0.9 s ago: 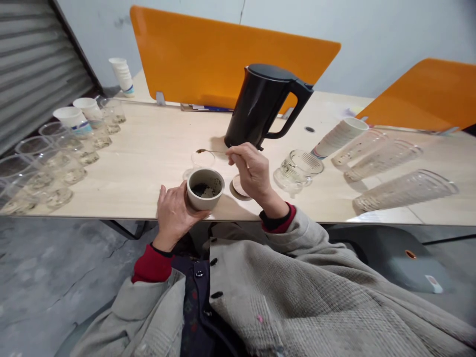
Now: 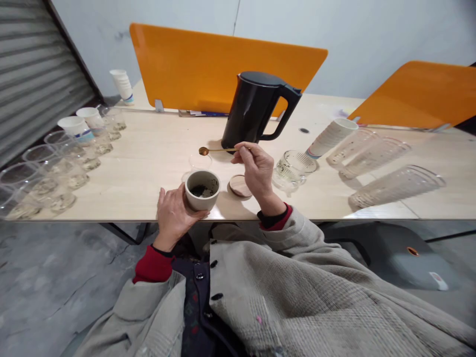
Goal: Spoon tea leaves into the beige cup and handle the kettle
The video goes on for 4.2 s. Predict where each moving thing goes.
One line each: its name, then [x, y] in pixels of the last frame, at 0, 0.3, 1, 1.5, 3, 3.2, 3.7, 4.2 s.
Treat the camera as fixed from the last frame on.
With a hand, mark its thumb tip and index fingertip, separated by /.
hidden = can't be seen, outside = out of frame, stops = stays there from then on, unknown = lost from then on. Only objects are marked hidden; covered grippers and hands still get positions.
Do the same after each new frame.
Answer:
gold long-handled spoon: [222, 150] [291, 144] [327, 166] [319, 171] stops
beige ceramic tea cup: [202, 191] [200, 190] [200, 189] [202, 191] [220, 186] [234, 153] [197, 149] [198, 147]
round wooden lid: [239, 185] [239, 185] [239, 185] [237, 186] [226, 173] [239, 141] [196, 137] [198, 137]
left hand: [207, 209]/[187, 184] [207, 207]/[187, 185] [207, 206]/[187, 185] [208, 207]/[188, 184] [207, 210]/[194, 181] stops
right hand: [241, 145]/[235, 148] [321, 143]/[312, 148] [329, 166]/[335, 165] [229, 190]/[233, 173] [212, 185]/[214, 159] [226, 152]/[233, 127] [191, 145]/[191, 131] [200, 126]/[203, 124]

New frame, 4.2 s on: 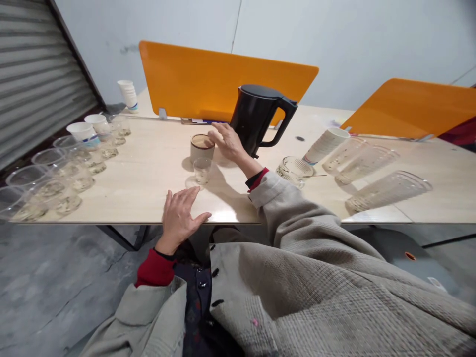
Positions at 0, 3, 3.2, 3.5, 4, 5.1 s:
black electric kettle: [253, 120] [272, 173] [267, 175] [268, 183] [259, 178] [262, 173]
left hand: [208, 211]/[199, 187] [255, 205]/[231, 173] [266, 211]/[244, 179] [269, 213]/[250, 190] [261, 205]/[247, 188] [266, 204]/[248, 183]
right hand: [204, 133]/[206, 131] [335, 142]/[341, 158] unknown

